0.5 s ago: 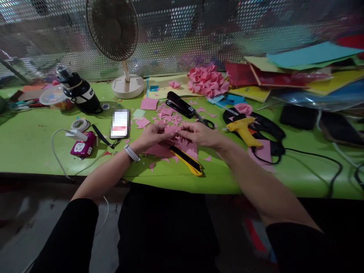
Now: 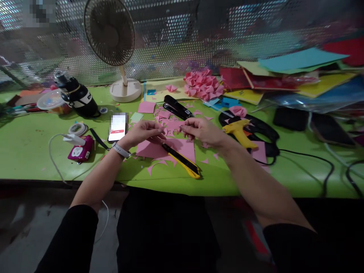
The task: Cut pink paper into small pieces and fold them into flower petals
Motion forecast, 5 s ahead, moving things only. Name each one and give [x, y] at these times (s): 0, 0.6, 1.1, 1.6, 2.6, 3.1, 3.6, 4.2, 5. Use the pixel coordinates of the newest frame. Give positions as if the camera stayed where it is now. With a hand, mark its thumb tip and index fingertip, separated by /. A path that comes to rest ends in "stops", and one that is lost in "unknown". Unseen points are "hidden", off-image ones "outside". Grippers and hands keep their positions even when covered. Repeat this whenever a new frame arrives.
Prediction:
folded pink paper petal: [175, 126] [171, 130] [169, 132] [170, 130] [173, 133] [175, 133] [176, 135] [174, 133] [160, 122]
left hand: [167, 132]/[165, 134] [168, 127]/[165, 133] [172, 133]/[170, 134] [172, 132]/[171, 133] [174, 134]/[175, 135] [177, 137]/[177, 142] [180, 139]/[180, 145] [178, 137]/[176, 144] [163, 123]/[161, 123]
right hand: [175, 129]/[181, 132] [175, 134]/[174, 127] [174, 135]/[173, 134] [172, 135]/[174, 134] [172, 131]/[178, 131] [172, 132]/[181, 139] [174, 131]/[181, 139] [173, 132]/[179, 140] [203, 128]/[209, 130]

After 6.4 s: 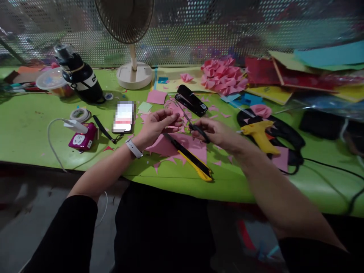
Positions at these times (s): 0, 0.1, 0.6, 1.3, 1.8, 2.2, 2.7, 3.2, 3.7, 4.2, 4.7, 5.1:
black-handled scissors: [192, 126] [193, 126] [190, 128] [190, 127] [191, 127] [192, 127] [192, 128] [192, 128] [192, 129] [221, 104] [220, 112] [219, 115]
right hand: [187, 137]/[192, 132] [186, 137]/[192, 132] [186, 138]/[192, 134] [186, 136]/[192, 134] [186, 136]/[193, 134] [187, 136]/[194, 134] [188, 136]/[196, 135] [189, 137]/[197, 136] [189, 138]/[198, 137] [206, 114]/[216, 115] [216, 116]/[222, 119] [215, 119]/[222, 120]

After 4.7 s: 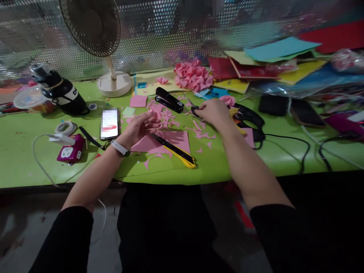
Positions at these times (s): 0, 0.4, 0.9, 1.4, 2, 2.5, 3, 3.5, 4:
folded pink paper petal: [155, 116] [157, 116] [157, 117] [160, 117] [166, 123] [163, 121] [159, 122] [163, 125] [162, 129]
narrow pink paper strip: hidden hidden hidden [207, 123] [190, 106] [176, 106] [162, 116] [167, 117] hidden
left hand: [153, 113]/[155, 116] [154, 113]/[155, 118] [155, 116]/[156, 118] [156, 116]/[156, 118] [161, 124]/[161, 124] [158, 121]/[160, 118] [163, 125]/[163, 125] [166, 125]/[167, 129] [171, 136]/[170, 138]
right hand: [193, 112]/[198, 114] [192, 115]/[198, 115] [202, 117]/[201, 117] [210, 130]/[212, 132] [191, 114]/[194, 113] [174, 115]/[178, 115] [165, 126]/[166, 125] [168, 120]/[168, 121] [161, 130]/[165, 129]

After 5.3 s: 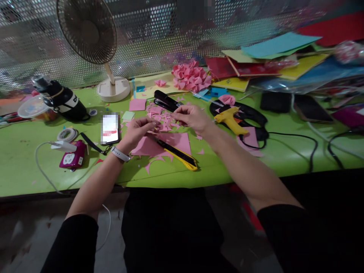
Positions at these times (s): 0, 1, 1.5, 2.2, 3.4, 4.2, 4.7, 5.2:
left hand: [159, 124]/[159, 124] [159, 125]/[159, 116] [161, 128]/[159, 119] [162, 131]/[160, 120] [160, 126]/[156, 130] [160, 123]/[153, 123] [161, 127]/[158, 120] [161, 126]/[159, 121]
right hand: [165, 117]/[172, 119] [161, 123]/[164, 125] [162, 125]/[163, 123] [161, 130]/[162, 128] [166, 119]/[165, 118] [165, 123]/[165, 122] [164, 124]/[166, 122] [165, 122]/[168, 121]

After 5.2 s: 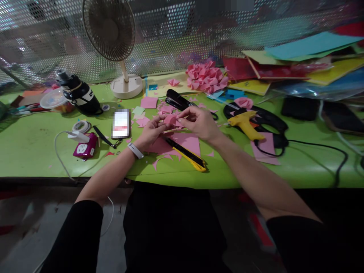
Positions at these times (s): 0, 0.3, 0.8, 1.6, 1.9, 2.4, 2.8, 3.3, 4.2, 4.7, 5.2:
left hand: [172, 124]/[170, 118] [173, 124]/[171, 119] [173, 124]/[169, 118] [173, 125]/[171, 121] [173, 126]/[171, 122] [176, 125]/[172, 129] stops

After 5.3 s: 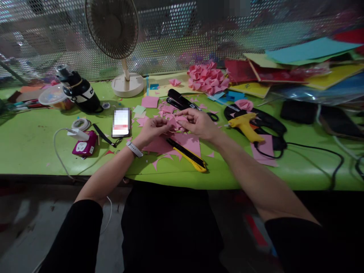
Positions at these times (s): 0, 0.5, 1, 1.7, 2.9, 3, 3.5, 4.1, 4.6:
folded pink paper petal: [176, 121] [173, 117] [163, 108] [148, 95] [163, 114] [168, 122] [173, 139] [172, 138] [170, 140]
yellow and black utility knife: [189, 155] [189, 155] [189, 155] [173, 115] [171, 114] stops
black stapler: [180, 100] [180, 100] [179, 98] [176, 97] [189, 138] [189, 141] [191, 143] [190, 144] [187, 145]
left hand: [175, 125]/[171, 127] [168, 122]/[165, 123] [159, 115]/[155, 117] [145, 100]/[143, 104] [160, 118]/[157, 119] [165, 124]/[161, 125] [176, 144]/[172, 144] [180, 148]/[173, 144] [177, 148]/[171, 144]
right hand: [175, 124]/[176, 117] [182, 116]/[184, 111] [181, 106]/[183, 105] [176, 124]/[178, 121] [197, 136]/[186, 131] [195, 142]/[184, 136] [195, 146]/[185, 137] [160, 124]/[160, 114] [159, 131]/[158, 117]

